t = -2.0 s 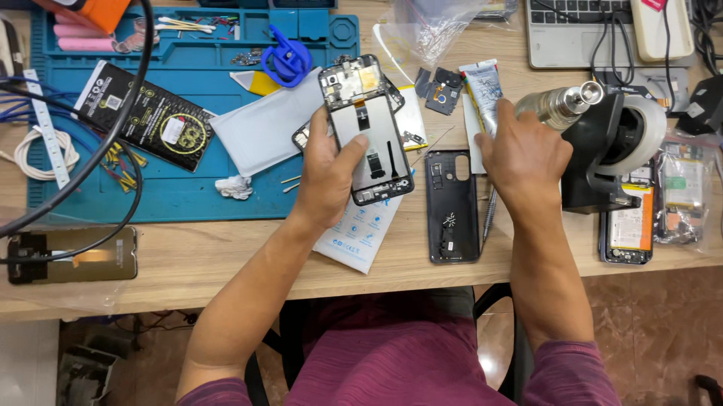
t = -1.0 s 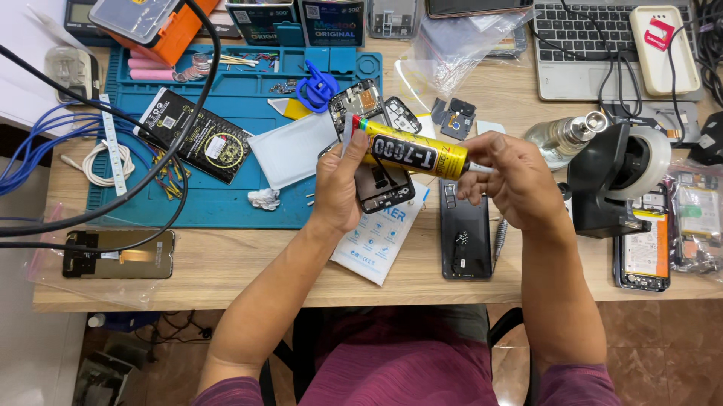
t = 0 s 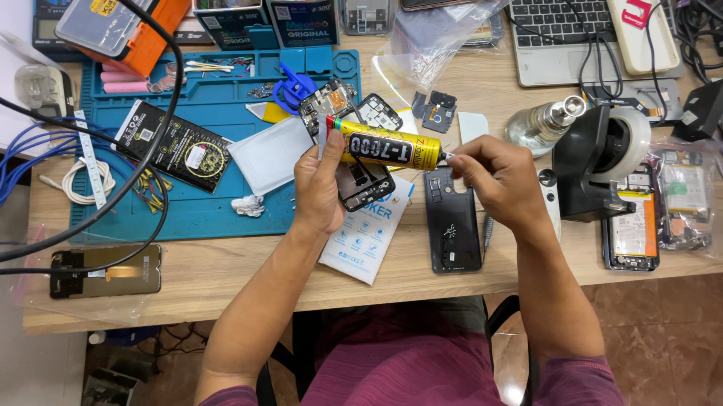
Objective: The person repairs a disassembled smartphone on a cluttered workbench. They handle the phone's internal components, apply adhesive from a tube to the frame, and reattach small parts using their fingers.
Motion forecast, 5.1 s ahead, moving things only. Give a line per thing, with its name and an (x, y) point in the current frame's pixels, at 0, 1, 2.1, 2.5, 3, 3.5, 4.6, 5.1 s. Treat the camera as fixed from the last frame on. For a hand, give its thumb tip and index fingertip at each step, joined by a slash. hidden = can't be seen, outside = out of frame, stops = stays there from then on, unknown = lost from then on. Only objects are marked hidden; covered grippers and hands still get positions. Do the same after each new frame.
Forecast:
opened smartphone frame with orange flex connector: (348, 152) (361, 159) (349, 153) stops
yellow T-7000 glue tube: (384, 145) (395, 161) (468, 161) stops
small white glue cap: (450, 158) hidden (466, 147) stops
left hand: (337, 128)/(354, 136) (360, 139)/(371, 148) (343, 142)/(371, 155) stops
right hand: (454, 156)/(451, 160) (415, 183)/(409, 135) (449, 181)/(454, 152) (440, 183)/(446, 157) (441, 184)/(448, 155) stops

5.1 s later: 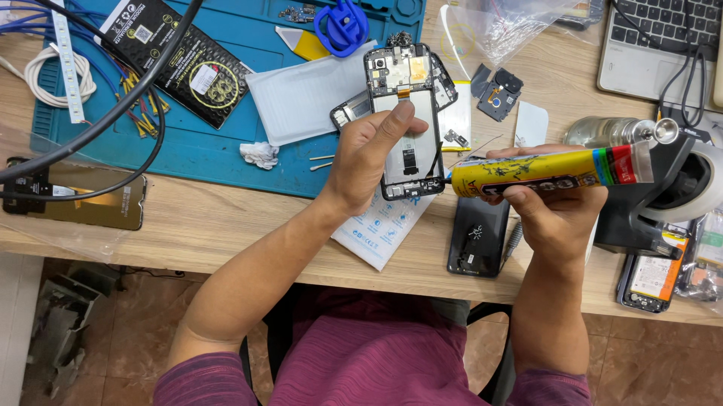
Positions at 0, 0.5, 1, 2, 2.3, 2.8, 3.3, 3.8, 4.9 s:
opened smartphone frame with orange flex connector: (404, 123) (404, 123) (409, 125) (407, 124) (412, 125) (420, 127) (418, 127) (424, 127) (432, 138)
yellow T-7000 glue tube: (548, 171) (545, 175) (638, 138) (411, 99) (416, 103) (420, 109) (420, 110) (423, 111) (436, 124)
small white glue cap: (521, 141) (521, 141) (521, 141) (521, 141) (524, 141) (521, 175) (514, 171) (516, 172) (509, 177)
left hand: (407, 109)/(425, 132) (406, 108)/(425, 131) (410, 110)/(428, 134) (396, 91)/(412, 86) (400, 89)/(424, 101) (407, 91)/(431, 104) (405, 94)/(432, 104) (412, 93)/(437, 106) (426, 107)/(446, 125)
right hand: (512, 188)/(531, 154) (507, 193)/(524, 161) (660, 150)/(621, 139) (583, 40)/(579, 43) (526, 152)/(534, 147) (521, 181)/(531, 176) (517, 176)/(525, 170) (520, 176)/(529, 170) (509, 183)/(504, 172)

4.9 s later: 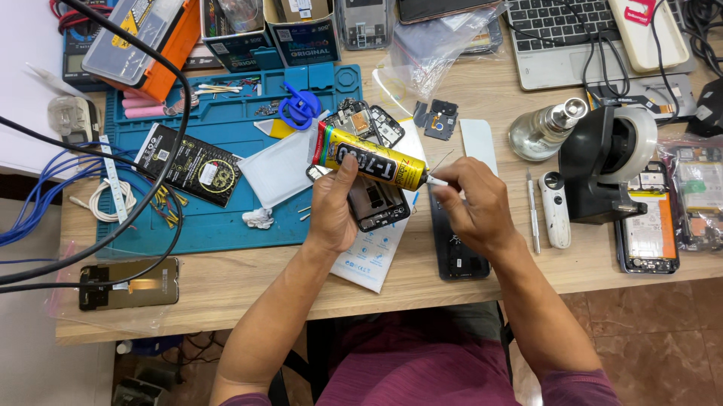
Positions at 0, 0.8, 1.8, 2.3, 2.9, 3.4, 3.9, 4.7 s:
opened smartphone frame with orange flex connector: (366, 169) (376, 174) (346, 163) (344, 165) (350, 169) (351, 171) (349, 170) (355, 172)
yellow T-7000 glue tube: (373, 158) (506, 108) (474, 119) stops
small white glue cap: (437, 182) hidden (499, 166) stops
left hand: (352, 148)/(375, 156) (358, 164)/(391, 172) (328, 155)/(303, 119) (326, 155)/(300, 119) (341, 160)/(312, 125) (344, 163)/(315, 127) (337, 161)/(311, 127) (351, 169)/(319, 130)
right hand: (433, 186)/(435, 179) (561, 133)/(550, 151) (403, 210)/(403, 204) (404, 203)/(405, 202) (394, 216)/(395, 213) (393, 217)/(394, 213) (408, 214)/(407, 202) (404, 221)/(415, 203)

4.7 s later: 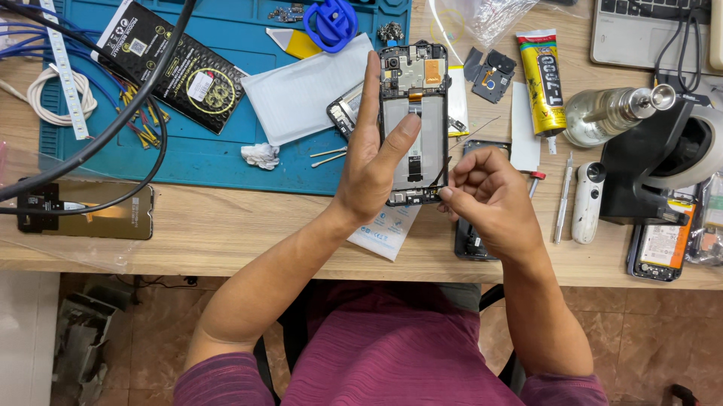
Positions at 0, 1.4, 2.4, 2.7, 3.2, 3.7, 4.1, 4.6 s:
left hand: (414, 121)/(374, 56) (415, 120)/(378, 60) (410, 116)/(373, 55) (411, 120)/(370, 57) (419, 145)/(378, 60) (424, 146)/(384, 64) (425, 146)/(381, 65) (422, 141)/(367, 60)
right hand: (443, 191)/(461, 173) (448, 193)/(461, 160) (455, 187)/(463, 146) (440, 194)/(466, 174) (458, 194)/(467, 182) (454, 193)/(470, 183) (458, 190)/(476, 180) (475, 190)/(475, 161)

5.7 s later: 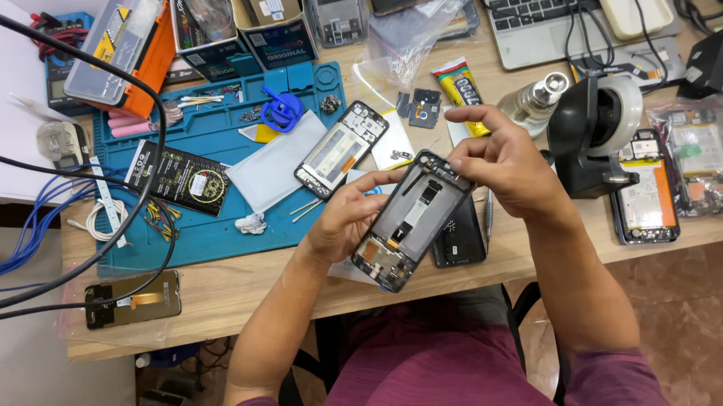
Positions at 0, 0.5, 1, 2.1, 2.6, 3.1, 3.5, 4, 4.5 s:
opened smartphone frame with orange flex connector: (412, 221) (419, 232) (411, 239) (406, 241) (409, 243) (419, 246) (413, 245) (416, 247) (399, 230)
left hand: (377, 202)/(404, 176) (405, 221)/(412, 187) (391, 194)/(403, 201) (388, 197)/(406, 202) (387, 197)/(408, 202) (391, 200)/(409, 201) (399, 204)/(405, 206) (397, 202)/(410, 205) (369, 183)/(380, 185)
right hand: (454, 163)/(450, 115) (428, 180)/(421, 169) (419, 189)/(412, 184) (408, 208)/(396, 199) (385, 252)/(395, 201) (430, 204)/(428, 176) (422, 204)/(421, 186) (428, 205)/(426, 187) (474, 173)/(474, 146)

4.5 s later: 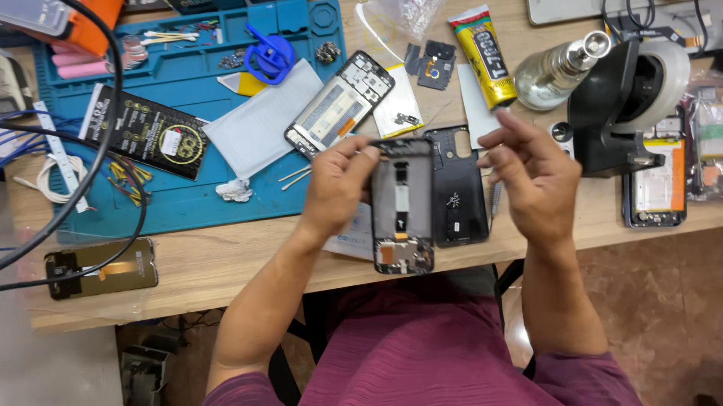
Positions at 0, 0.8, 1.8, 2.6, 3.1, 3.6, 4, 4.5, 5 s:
opened smartphone frame with orange flex connector: (403, 206) (361, 175) (406, 204) (407, 202) (410, 203) (414, 205) (417, 203) (418, 208) (415, 213)
small black circuit board: (407, 120) (405, 119) (397, 148) (395, 146) (396, 147) (405, 152) (409, 156) (409, 157) (407, 161)
left hand: (372, 151)/(384, 154) (324, 123)/(333, 123) (382, 151)/(392, 154) (380, 152)/(393, 155) (383, 154)/(396, 156) (389, 159)/(402, 159) (393, 161)/(405, 160) (393, 162)/(406, 165) (396, 167)/(402, 164)
right hand: (495, 147)/(498, 115) (416, 124)/(417, 116) (413, 145)/(406, 142) (409, 141)/(405, 135) (407, 142)/(408, 140) (418, 152)/(431, 135) (420, 157)/(433, 140) (418, 157)/(424, 147) (417, 161)/(422, 149)

